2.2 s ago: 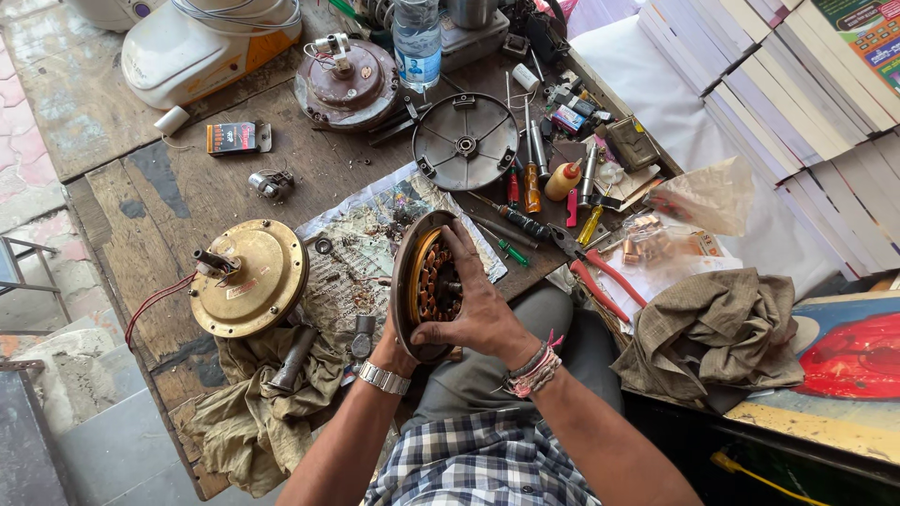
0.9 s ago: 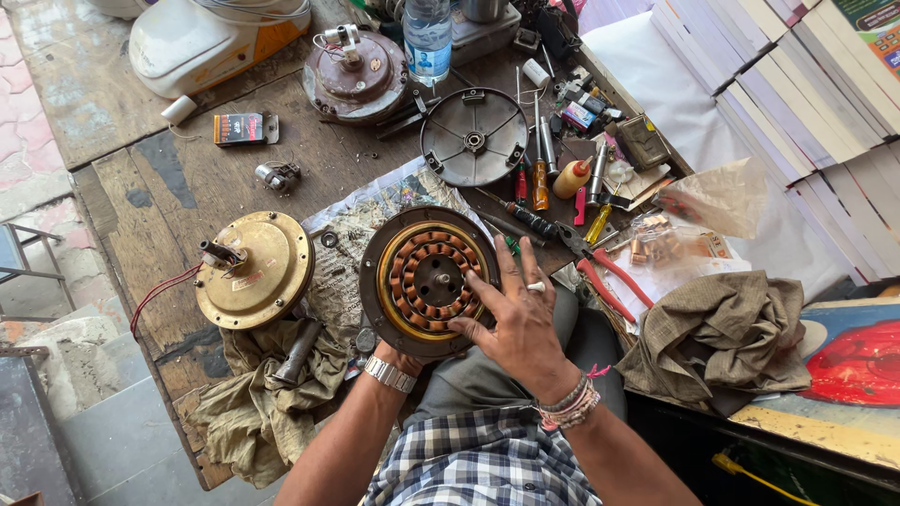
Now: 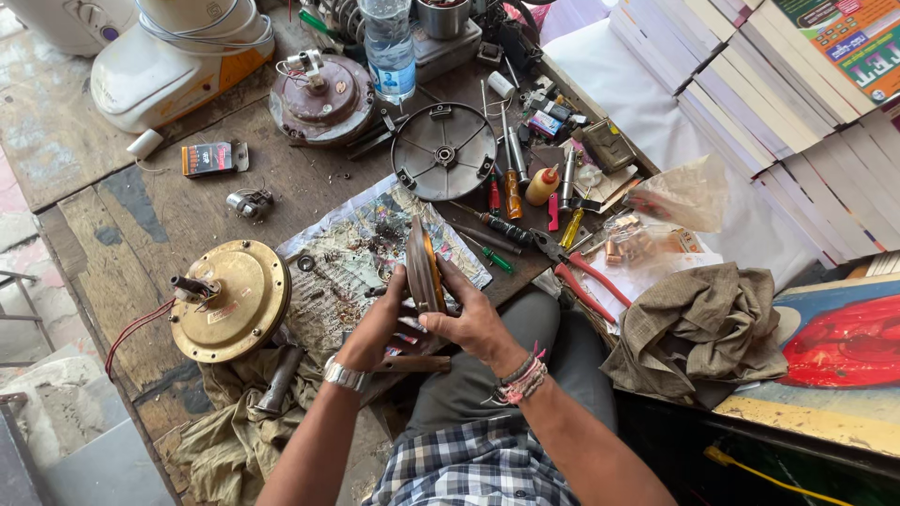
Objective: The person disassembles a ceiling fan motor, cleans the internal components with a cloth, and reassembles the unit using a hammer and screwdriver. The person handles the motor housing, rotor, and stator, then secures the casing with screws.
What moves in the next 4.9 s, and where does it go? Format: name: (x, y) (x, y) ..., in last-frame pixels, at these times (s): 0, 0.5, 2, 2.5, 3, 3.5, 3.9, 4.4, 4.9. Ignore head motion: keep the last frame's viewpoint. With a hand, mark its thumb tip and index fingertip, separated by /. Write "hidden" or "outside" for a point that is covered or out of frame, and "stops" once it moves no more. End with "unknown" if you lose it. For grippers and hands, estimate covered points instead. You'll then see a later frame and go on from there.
fan motor half with copper stator: (425, 270) (416, 272) (415, 271) (424, 264) (427, 272) (426, 275) (426, 273) (435, 317) (371, 322)
left hand: (397, 271)/(430, 294) (409, 308)/(398, 314) (422, 292)/(395, 279) (371, 265)/(374, 250) (377, 268)/(383, 254) (366, 263)/(377, 257) (360, 265)/(374, 259) (374, 308)/(435, 287) (377, 288)/(415, 278)
right hand: (419, 323)/(436, 254) (430, 322)/(440, 268) (416, 348)/(431, 291) (488, 274)/(475, 254) (475, 272)/(475, 259) (484, 267)/(475, 259) (488, 267)/(479, 257) (489, 249)/(469, 254) (470, 167)/(467, 179)

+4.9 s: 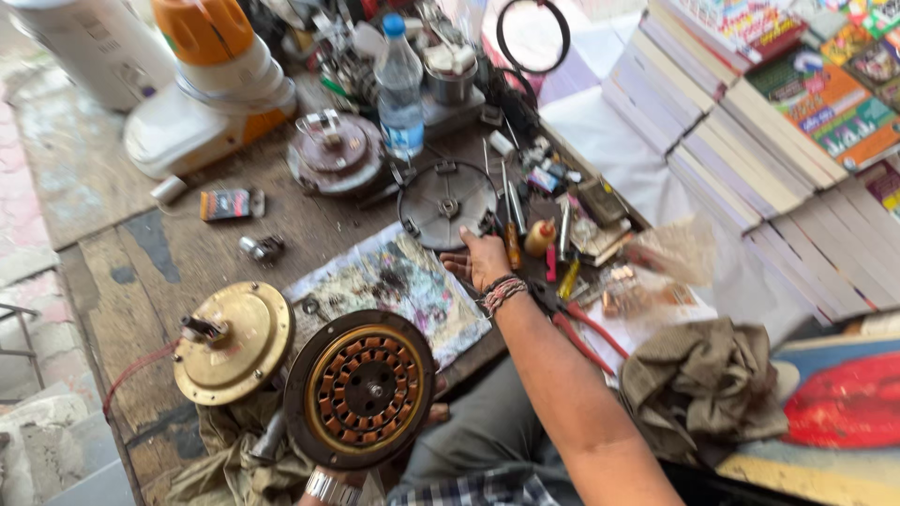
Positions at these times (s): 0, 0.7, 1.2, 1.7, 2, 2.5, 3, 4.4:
fan motor half with copper stator: (361, 389) (365, 273) (356, 201) stops
round ribbed motor cover: (449, 205) (514, 315) (455, 340) (450, 328) (452, 333) (452, 327) stops
small oil bottle with red nozzle: (540, 238) (540, 238) (540, 238) (540, 238) (539, 249) (519, 328) (488, 334) (542, 319)
left hand: (370, 354)/(408, 341) (349, 247)/(377, 251) (352, 183)/(361, 212) (392, 328)/(374, 311) (466, 401)/(435, 334) (474, 394)/(444, 325) stops
right hand: (465, 229)/(462, 240) (550, 355)/(546, 354) (497, 375)/(489, 373) (538, 300)/(553, 290) (526, 256)/(549, 238) (509, 339)/(536, 305) (478, 340)/(503, 310) (550, 319)/(572, 314)

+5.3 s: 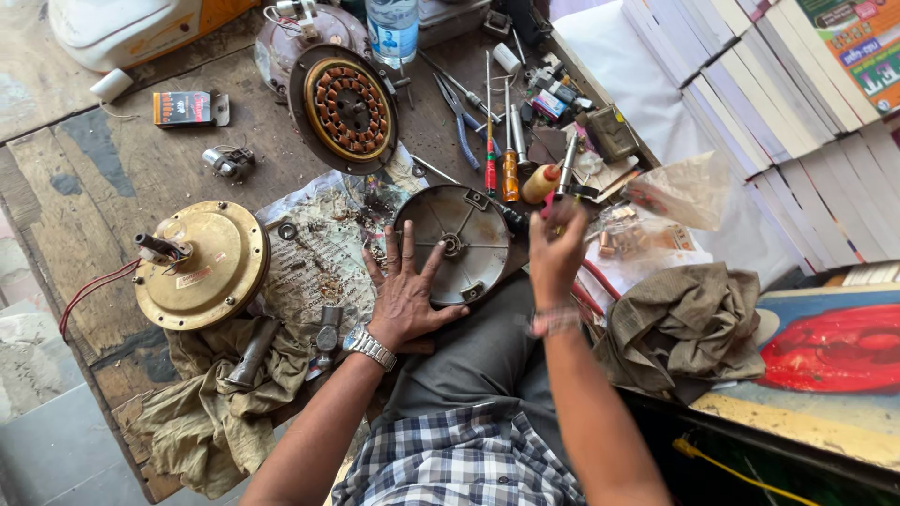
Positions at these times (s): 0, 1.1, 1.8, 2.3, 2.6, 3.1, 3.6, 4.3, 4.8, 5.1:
round ribbed motor cover: (451, 245) (452, 243) (451, 242) (453, 242) (453, 242) (458, 247) (463, 238) (488, 242) stops
crumpled olive-brown cloth: (681, 329) (681, 329) (681, 329) (681, 329) (681, 329) (681, 329) (679, 316) (671, 307) (518, 235) (454, 290)
left hand: (468, 314)/(443, 242) (468, 313)/(446, 241) (468, 311)/(441, 246) (468, 310)/(445, 249) (468, 309)/(446, 244) (471, 306)/(447, 251) (471, 306)/(448, 243) (473, 323)/(455, 271) (405, 324)/(455, 287) (377, 346)/(448, 311)
right hand: (534, 214)/(554, 208) (481, 264)/(497, 247) (481, 264)/(497, 247) (482, 264)/(497, 247) (481, 264)/(497, 247) (491, 268)/(504, 249) (672, 300)/(689, 294) (659, 292)/(665, 282) (468, 346)/(481, 296) (470, 283)/(461, 291)

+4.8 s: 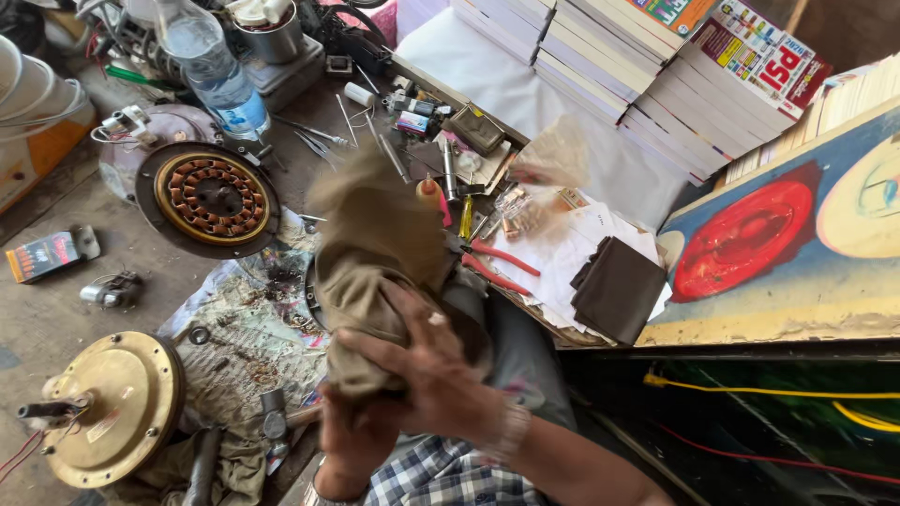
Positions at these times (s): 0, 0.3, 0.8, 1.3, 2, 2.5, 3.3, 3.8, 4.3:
fan motor half with copper stator: (210, 200) (210, 200) (210, 200) (210, 200) (210, 200) (210, 200) (212, 203) (291, 323) (319, 440)
crumpled olive-brown cloth: (387, 274) (349, 346) (320, 330) (369, 353) (372, 342) (322, 342) (579, 272) stops
left hand: (325, 395)/(371, 339) (310, 426)/(377, 363) (313, 369)/(299, 327) (339, 378)/(382, 349) (332, 366)/(376, 348) (292, 366)/(333, 319) (235, 251)/(202, 227) (274, 393)/(270, 344) (266, 397)/(341, 366)
right hand: (373, 396)/(366, 344) (348, 337)/(351, 346) (300, 383)/(300, 322) (375, 338)/(377, 320) (373, 328)/(376, 319) (289, 400)/(293, 345) (521, 304)/(544, 265) (409, 277)/(367, 267) (307, 373)/(295, 377)

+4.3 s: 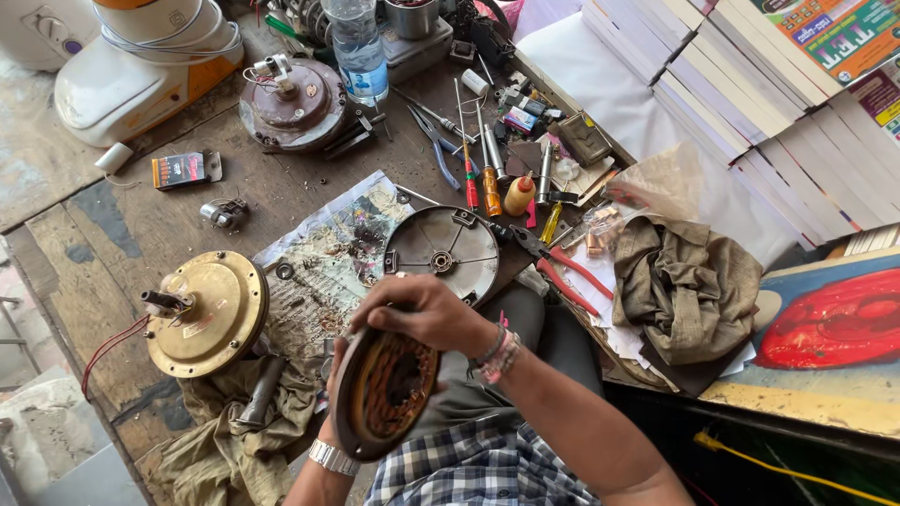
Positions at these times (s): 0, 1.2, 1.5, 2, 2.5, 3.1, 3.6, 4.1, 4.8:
fan motor half with copper stator: (387, 387) (333, 292) (318, 300) (338, 301) (379, 298) (395, 297) (412, 297) stops
round ribbed motor cover: (442, 260) (494, 254) (488, 273) (510, 296) (452, 277) (420, 291) (439, 292) stops
left hand: (339, 335)/(409, 324) (292, 277)/(337, 245) (307, 276)/(372, 252) (319, 283)/(373, 256) (344, 271)/(377, 248) (368, 276)/(405, 261) (375, 277)/(393, 246) (375, 270)/(406, 250) (374, 274)/(416, 259)
right hand: (384, 322)/(371, 323) (504, 228)/(479, 211) (501, 252)/(482, 236) (460, 300)/(436, 268) (482, 246)/(439, 233) (445, 268)/(421, 237) (457, 264)/(429, 242) (462, 262)/(433, 245) (462, 270)/(436, 238)

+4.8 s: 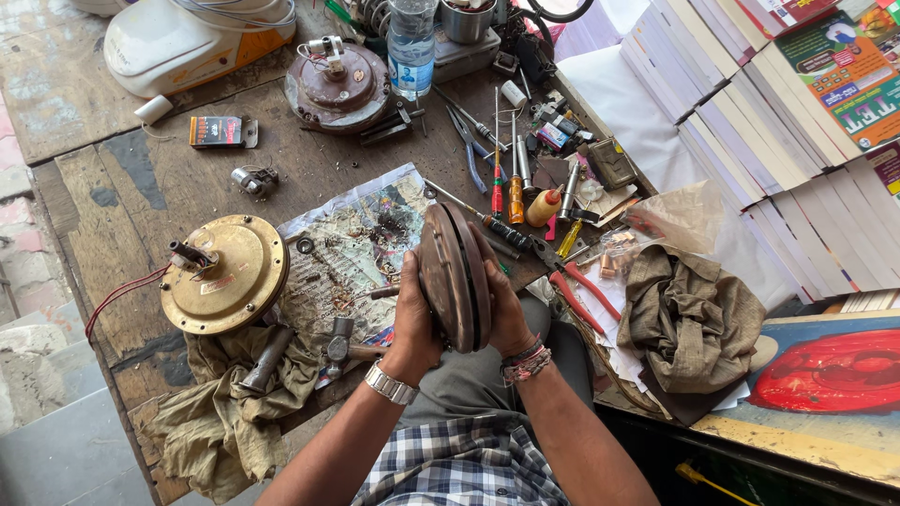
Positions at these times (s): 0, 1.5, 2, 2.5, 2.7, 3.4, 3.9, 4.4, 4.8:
fan motor half with copper stator: (443, 278) (451, 264) (433, 254) (385, 262) (384, 263) (383, 264) (382, 261) (386, 254) (387, 249)
round ribbed motor cover: (471, 275) (474, 261) (448, 251) (411, 258) (410, 261) (411, 260) (409, 259) (412, 253) (414, 251)
left hand: (407, 254)/(446, 248) (438, 258)/(436, 242) (450, 277)/(416, 231) (388, 264)/(369, 220) (395, 265)/(369, 223) (398, 267)/(370, 221) (397, 264)/(368, 217) (399, 259)/(372, 212) (401, 257)/(374, 207)
right hand: (494, 264)/(470, 230) (494, 252)/(480, 223) (459, 266)/(464, 227) (416, 283)/(429, 235) (415, 282)/(430, 237) (411, 269)/(434, 251) (411, 264)/(423, 237) (414, 261)/(435, 235) (424, 267)/(434, 230)

